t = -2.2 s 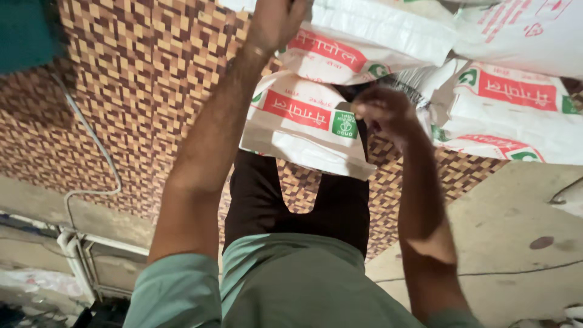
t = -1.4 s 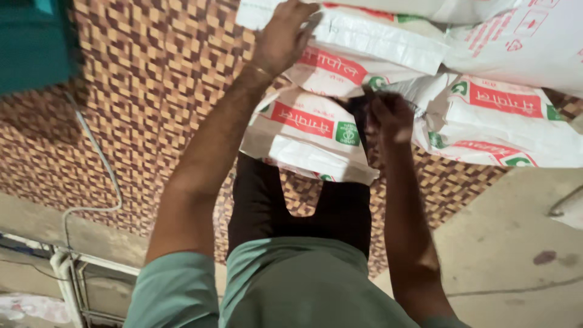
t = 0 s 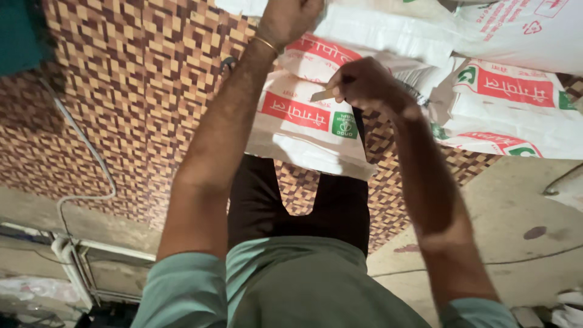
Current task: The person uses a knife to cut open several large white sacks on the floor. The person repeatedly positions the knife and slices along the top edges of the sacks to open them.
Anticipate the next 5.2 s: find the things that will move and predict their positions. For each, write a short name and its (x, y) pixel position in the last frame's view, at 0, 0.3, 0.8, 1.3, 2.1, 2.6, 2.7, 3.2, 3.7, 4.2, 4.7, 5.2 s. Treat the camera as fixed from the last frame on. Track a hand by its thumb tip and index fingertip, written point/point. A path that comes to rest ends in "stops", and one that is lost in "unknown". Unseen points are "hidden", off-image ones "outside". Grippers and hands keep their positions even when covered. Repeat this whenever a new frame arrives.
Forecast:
small flat knife: (326, 94) (362, 61) (398, 29) outside outside outside outside outside hidden hidden hidden hidden
white sack with red and green label: (351, 44) (344, 44) (346, 39) (340, 34) (324, 27) (322, 26) (322, 27) (323, 27) (329, 23) (333, 24) (334, 30) (334, 30)
left hand: outside/(319, 3) outside/(321, 4) (310, 3)/(310, 3) (297, 3)/outside (293, 5)/(277, 2) outside outside outside outside (306, 6)/outside (283, 52)/(277, 45) (171, 46)/(163, 34)
right hand: (338, 88)/(330, 87) (373, 66)/(373, 66) (405, 36)/(401, 35) outside outside outside outside outside outside outside outside (260, 33)/(253, 26)

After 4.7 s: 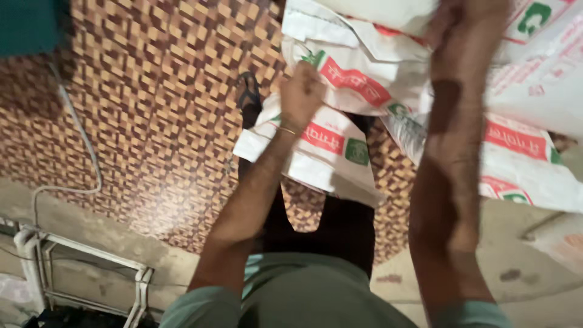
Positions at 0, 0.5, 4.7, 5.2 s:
left hand: (318, 77)/(314, 70) (206, 56)/(200, 43) (339, 23)/(331, 33) unknown
right hand: outside (307, 61)/(300, 53) (386, 16)/(384, 21) unknown

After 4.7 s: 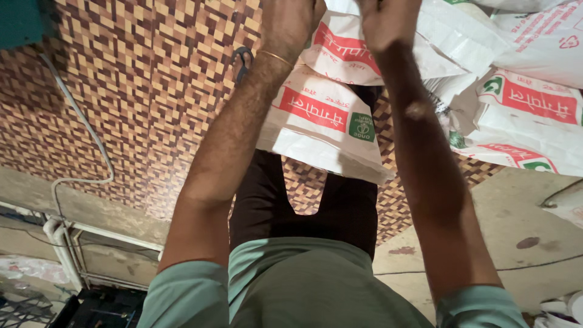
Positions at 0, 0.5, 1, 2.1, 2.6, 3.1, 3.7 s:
small flat knife: hidden hidden (342, 14) (341, 2) (339, 6) (364, 44) (367, 6)
white sack with red and green label: (355, 41) (364, 45) (372, 49) (364, 45) (370, 42) (375, 38) (367, 45)

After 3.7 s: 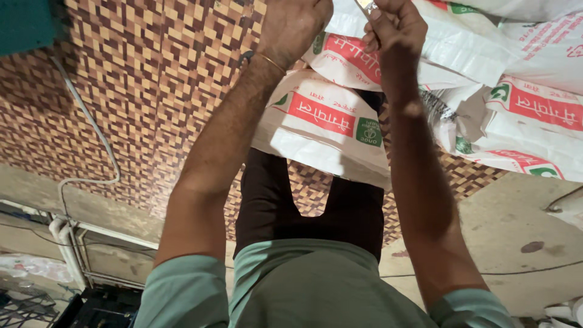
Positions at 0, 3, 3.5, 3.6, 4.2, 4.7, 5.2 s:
small flat knife: (369, 9) (330, 80) (373, 49) (374, 24) (324, 0) hidden hidden
white sack with red and green label: (369, 47) hidden (380, 42) (380, 42) (378, 48) (369, 48) (375, 46)
right hand: (377, 9)/(374, 5) (346, 64)/(340, 61) (378, 54)/(379, 51) (375, 38)/(373, 37) (307, 34)/(310, 25) (310, 3)/outside (314, 2)/outside

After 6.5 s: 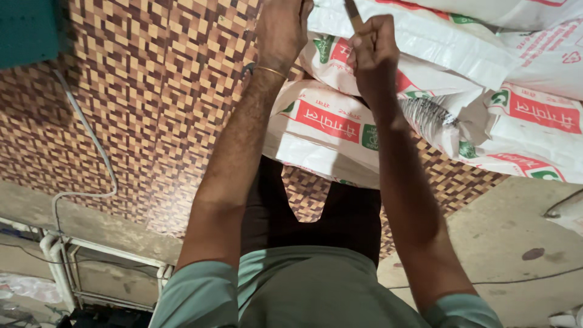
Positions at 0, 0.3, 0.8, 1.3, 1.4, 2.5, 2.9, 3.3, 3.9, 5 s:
small flat knife: (355, 18) (343, 15) (355, 16) (364, 42) (355, 48) (405, 63) (376, 26) (367, 29) (340, 91) (367, 23)
white sack with red and green label: (396, 59) (402, 63) (408, 65) (425, 83) (427, 82) (450, 76) (437, 75) (452, 80) (443, 82) (446, 86)
left hand: (308, 5)/(305, 2) (319, 11)/(318, 5) (332, 7)/(322, 10) (346, 20)/(346, 16) (340, 17)/(339, 15) (334, 23)/(337, 14) (331, 30)/(332, 21) (340, 22)/(340, 18) (347, 12)/(344, 11) outside/(339, 11)
right hand: (361, 37)/(363, 32) (359, 20)/(356, 14) (369, 17)/(363, 15) (373, 48)/(366, 40) (366, 64)/(357, 56) (414, 72)/(411, 65) (388, 35)/(384, 25) (382, 32)/(375, 24) (371, 78)/(359, 79) (381, 34)/(374, 25)

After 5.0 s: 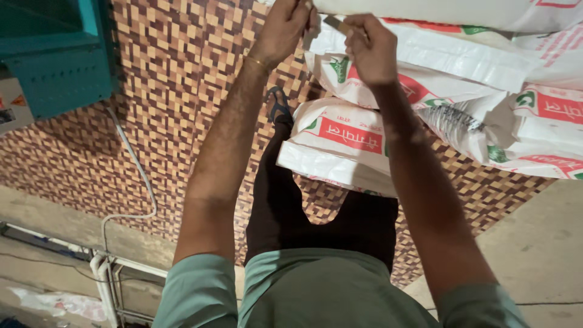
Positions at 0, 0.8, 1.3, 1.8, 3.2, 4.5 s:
small flat knife: (341, 26) (332, 37) (353, 123) (369, 133) (303, 5) (427, 120)
white sack with red and green label: (410, 71) (406, 71) (399, 73) (399, 73) (370, 59) (380, 60)
left hand: (307, 1)/(311, 19) (327, 3)/(325, 13) (276, 11)/(274, 10) (267, 35)/(260, 12) (286, 24)/(287, 25) (311, 22)/(306, 24)
right hand: (355, 35)/(348, 28) (346, 48)/(339, 44) (363, 129)/(355, 124) (378, 141)/(381, 135) (305, 30)/(303, 22) (409, 129)/(412, 131)

